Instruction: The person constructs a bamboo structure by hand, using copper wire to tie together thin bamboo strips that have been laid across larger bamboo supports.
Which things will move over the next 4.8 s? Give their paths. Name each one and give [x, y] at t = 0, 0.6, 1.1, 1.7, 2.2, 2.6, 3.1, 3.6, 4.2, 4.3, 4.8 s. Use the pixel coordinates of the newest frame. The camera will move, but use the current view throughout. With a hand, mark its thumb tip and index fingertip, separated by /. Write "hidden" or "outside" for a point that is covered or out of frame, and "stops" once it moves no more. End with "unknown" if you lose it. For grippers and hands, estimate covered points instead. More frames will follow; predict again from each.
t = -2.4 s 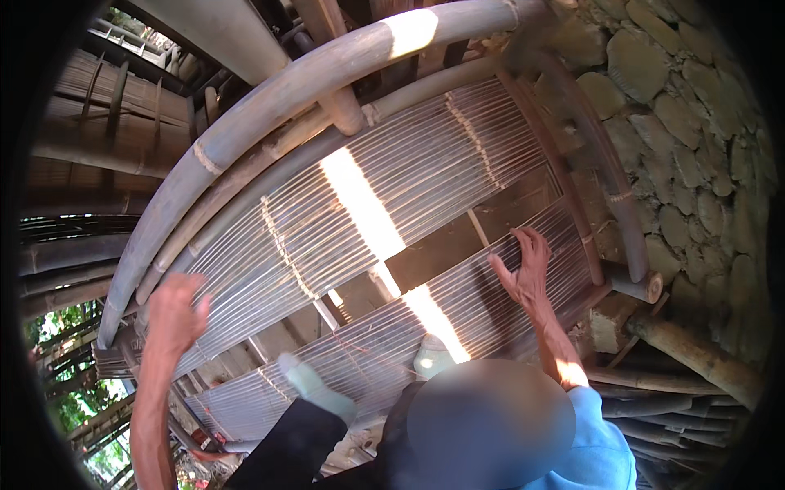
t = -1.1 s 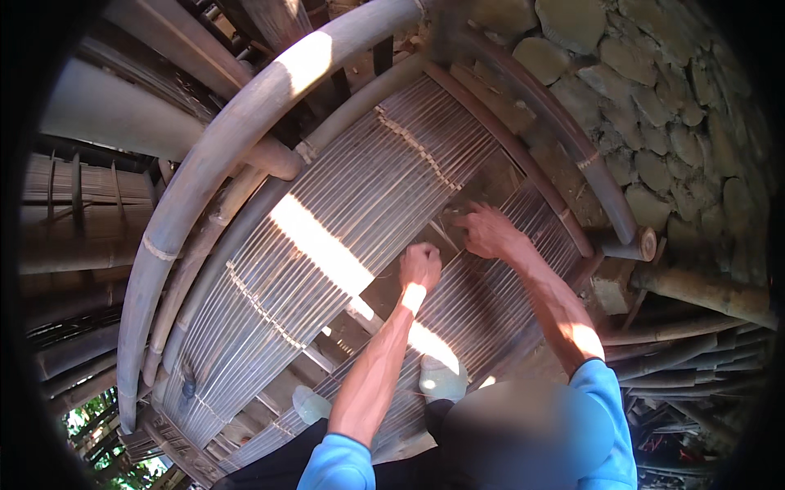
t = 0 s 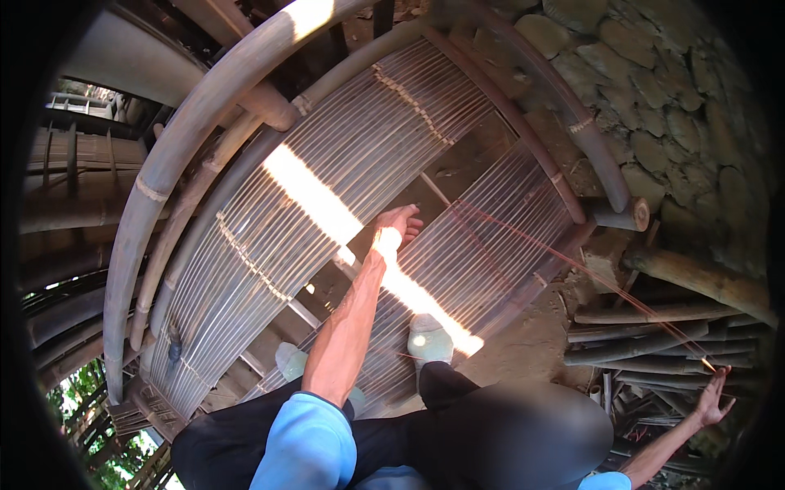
thin copper wire: [558, 255] [494, 216] [548, 231] [483, 223] [463, 209] [459, 228] hidden hidden hidden hidden hidden
long thin bamboo strip: hidden hidden hidden hidden hidden hidden [307, 301] [333, 291] [321, 317] [327, 323] [328, 324]
long thin bamboo strip: hidden hidden hidden hidden hidden hidden [303, 297] [329, 281] [310, 306] [314, 306] [302, 293]
left hand: [412, 205]/[417, 210] [421, 209]/[424, 211] [421, 209]/[423, 213] [437, 201]/[437, 200] [445, 213]/[446, 217] [446, 217]/[444, 218] [406, 221]/[401, 218] [401, 245]/[398, 238] [388, 258]/[375, 256] [394, 263]/[384, 259] [384, 286]/[379, 286]
right hand: [731, 387]/[728, 365] [511, 228]/[532, 207] [653, 277]/[650, 283] [525, 239]/[546, 217] [498, 193]/[480, 204] [483, 240]/[472, 252] [513, 204]/[506, 225] [457, 230]/[463, 237] [422, 212]/[428, 203] [422, 223]/[429, 213] [416, 243]/[428, 230]

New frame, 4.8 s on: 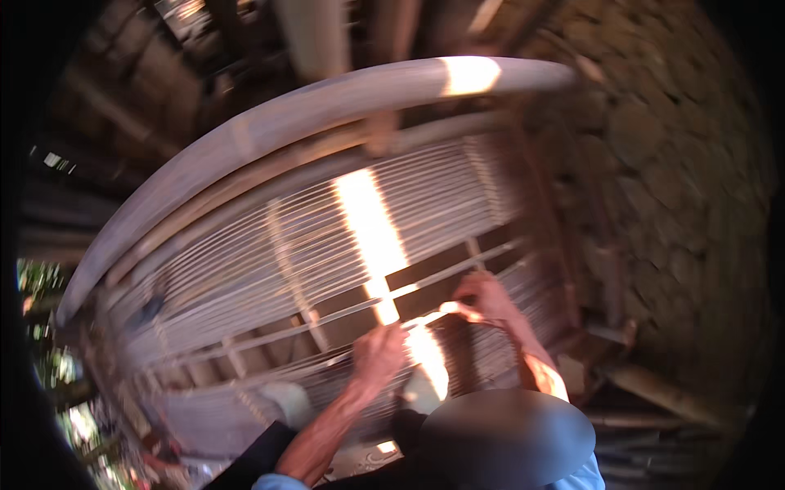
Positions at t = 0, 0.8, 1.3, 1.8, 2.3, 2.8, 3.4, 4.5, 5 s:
long thin bamboo strip: [337, 352] [373, 346] [383, 344] [388, 341] [376, 339] [326, 349] [325, 346] [326, 351] [301, 362]
left hand: [405, 336]/[400, 335] [399, 329]/[394, 326] [425, 319]/[423, 307] [421, 323]/[420, 313] [433, 318]/[429, 320] [441, 322]/[441, 305] [442, 309]/[437, 307] [446, 312]/[440, 307] [363, 327]/[357, 326]
right hand: [448, 309]/[459, 301] [475, 271]/[488, 250] [472, 287]/[488, 267] [524, 260]/[529, 257] [526, 256]/[532, 258] [529, 256]/[538, 259] [505, 306]/[511, 310] [482, 310]/[493, 291] [429, 310]/[435, 291]

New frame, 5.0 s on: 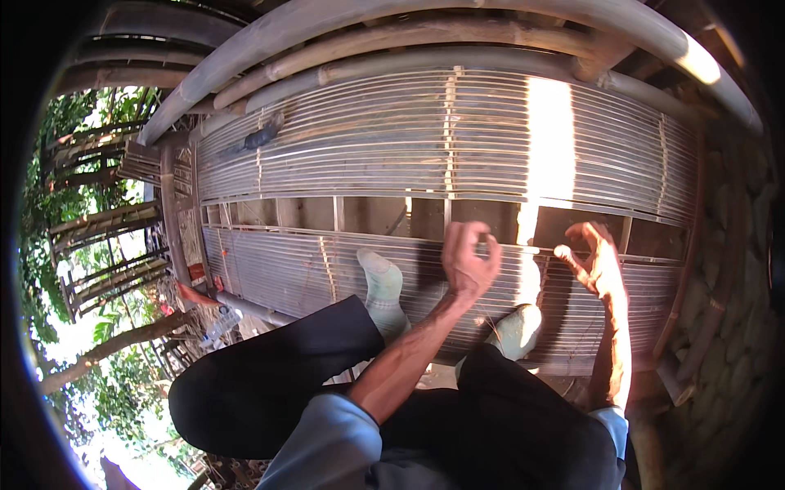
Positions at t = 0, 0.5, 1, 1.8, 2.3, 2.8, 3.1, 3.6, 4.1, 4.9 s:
thin copper wire: hidden hidden hidden hidden hidden [610, 280] [604, 284] [604, 242] [599, 249] [613, 361]
long thin bamboo strip: [442, 241] [431, 235] [435, 233] [447, 242] [465, 247] [473, 247] stops
left hand: [490, 236]/[484, 232] [446, 230]/[447, 228] [448, 234]/[451, 231] [206, 187]/[216, 191] [523, 249]/[519, 245] [555, 257]/[550, 251] [583, 312]/[596, 286] [552, 221]/[552, 224] [601, 234]/[599, 236] [599, 234]/[594, 234]
right hand: [560, 250]/[573, 235] [559, 248]/[568, 243] [559, 244]/[570, 242] [560, 257]/[568, 251] [645, 253]/[650, 255] [601, 292]/[611, 293] [606, 299]/[601, 308] [661, 273]/[673, 255] [615, 250]/[617, 233] outside

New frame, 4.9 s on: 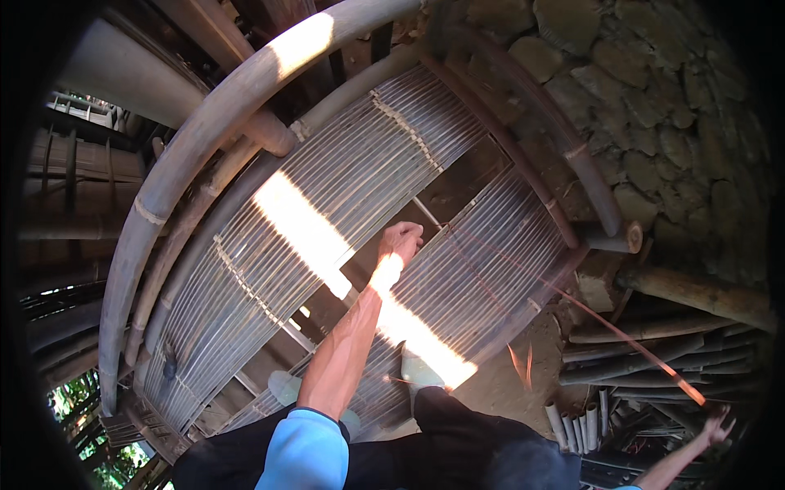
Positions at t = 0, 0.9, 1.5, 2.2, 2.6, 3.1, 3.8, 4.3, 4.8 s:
thin copper wire: [546, 284] [499, 248] [464, 255] [447, 231] [447, 240] [466, 270] stops
thin copper wire: [258, 404] [258, 404] [258, 404] [258, 404] [258, 404] [258, 404] [258, 404] [321, 364] [223, 430]
left hand: [418, 227]/[419, 229] [400, 227]/[404, 231] [428, 231]/[423, 226] [432, 240]/[428, 244] [433, 236]/[430, 239] [407, 248]/[405, 249] [270, 419]/[269, 421] [336, 356]/[343, 358] [227, 458]/[229, 452]
right hand: [732, 415]/[729, 406] [563, 267]/[562, 275] [587, 295]/[604, 278] [495, 213]/[480, 227] [493, 218]/[477, 241] [463, 365]/[486, 355] [333, 331]/[339, 328] [333, 333]/[338, 329] [332, 312]/[333, 304]

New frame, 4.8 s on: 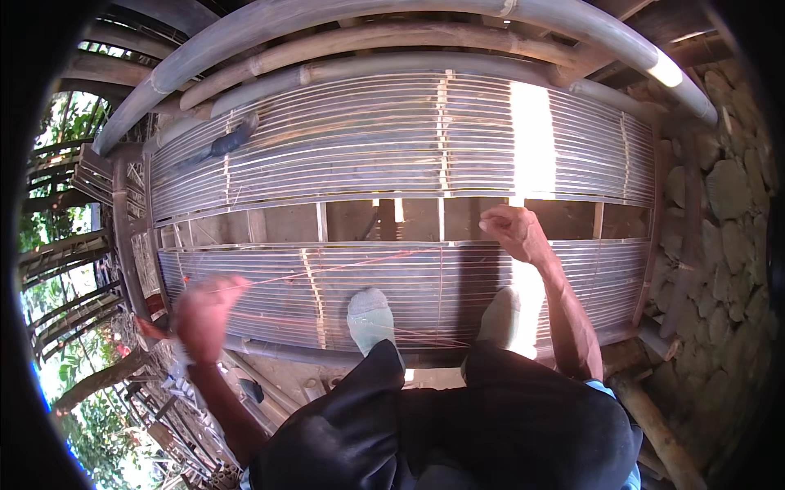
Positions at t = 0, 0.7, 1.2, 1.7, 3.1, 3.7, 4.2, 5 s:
thin copper wire: [343, 266] [435, 237] [438, 261] [390, 224] [435, 258] [436, 253] [429, 246] [439, 260]
long thin bamboo strip: [439, 244] [439, 244] [439, 244] [439, 244] [439, 244] [438, 238] [437, 238] [321, 248]
left hand: [231, 298]/[239, 292] [424, 216]/[425, 214] [431, 204]/[436, 173] [330, 237]/[334, 226] [173, 421]/[164, 412] [413, 250]/[400, 235] [408, 247]/[409, 242] [387, 281]/[387, 315]
right hand: [484, 225]/[484, 218] [449, 223]/[444, 222] [482, 226]/[474, 230] [483, 198]/[478, 198] [501, 245]/[492, 238] [458, 240]/[461, 242] [455, 239]/[446, 223] [449, 238]/[444, 239]

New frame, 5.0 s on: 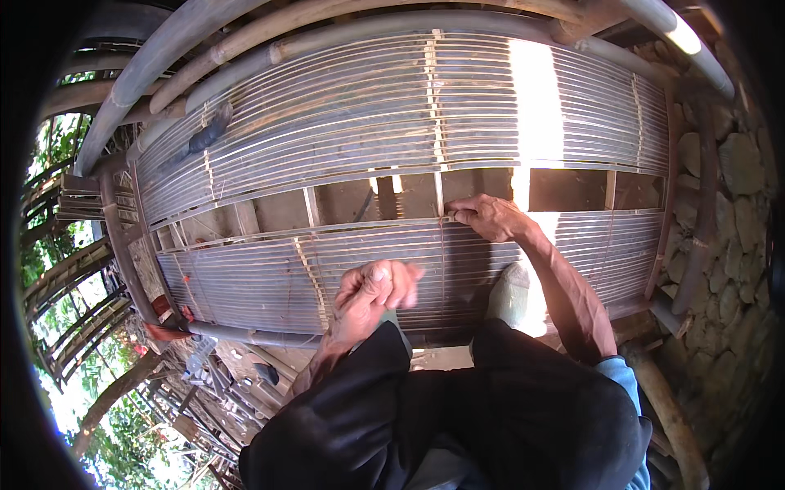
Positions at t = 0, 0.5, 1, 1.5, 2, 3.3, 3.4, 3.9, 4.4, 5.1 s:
thin copper wire: hidden hidden hidden hidden hidden [326, 274] [309, 259] [243, 221] [335, 257] [287, 224]
left hand: [382, 272]/[384, 307] [380, 291]/[382, 323] [300, 319]/[314, 324] [314, 251]/[304, 253] [183, 384]/[187, 382] [271, 200]/[289, 169] [283, 212]/[295, 162] [176, 254]/[171, 240] [193, 443]/[188, 440] [308, 254]/[299, 252]
right hand: [453, 212]/[448, 212] [401, 289]/[415, 269] [362, 232]/[370, 220] [348, 222]/[362, 220] [355, 223]/[369, 219] [361, 207]/[350, 216] [347, 228]/[336, 234] [408, 155]/[406, 158] [331, 194]/[328, 192] [344, 225]/[345, 203]

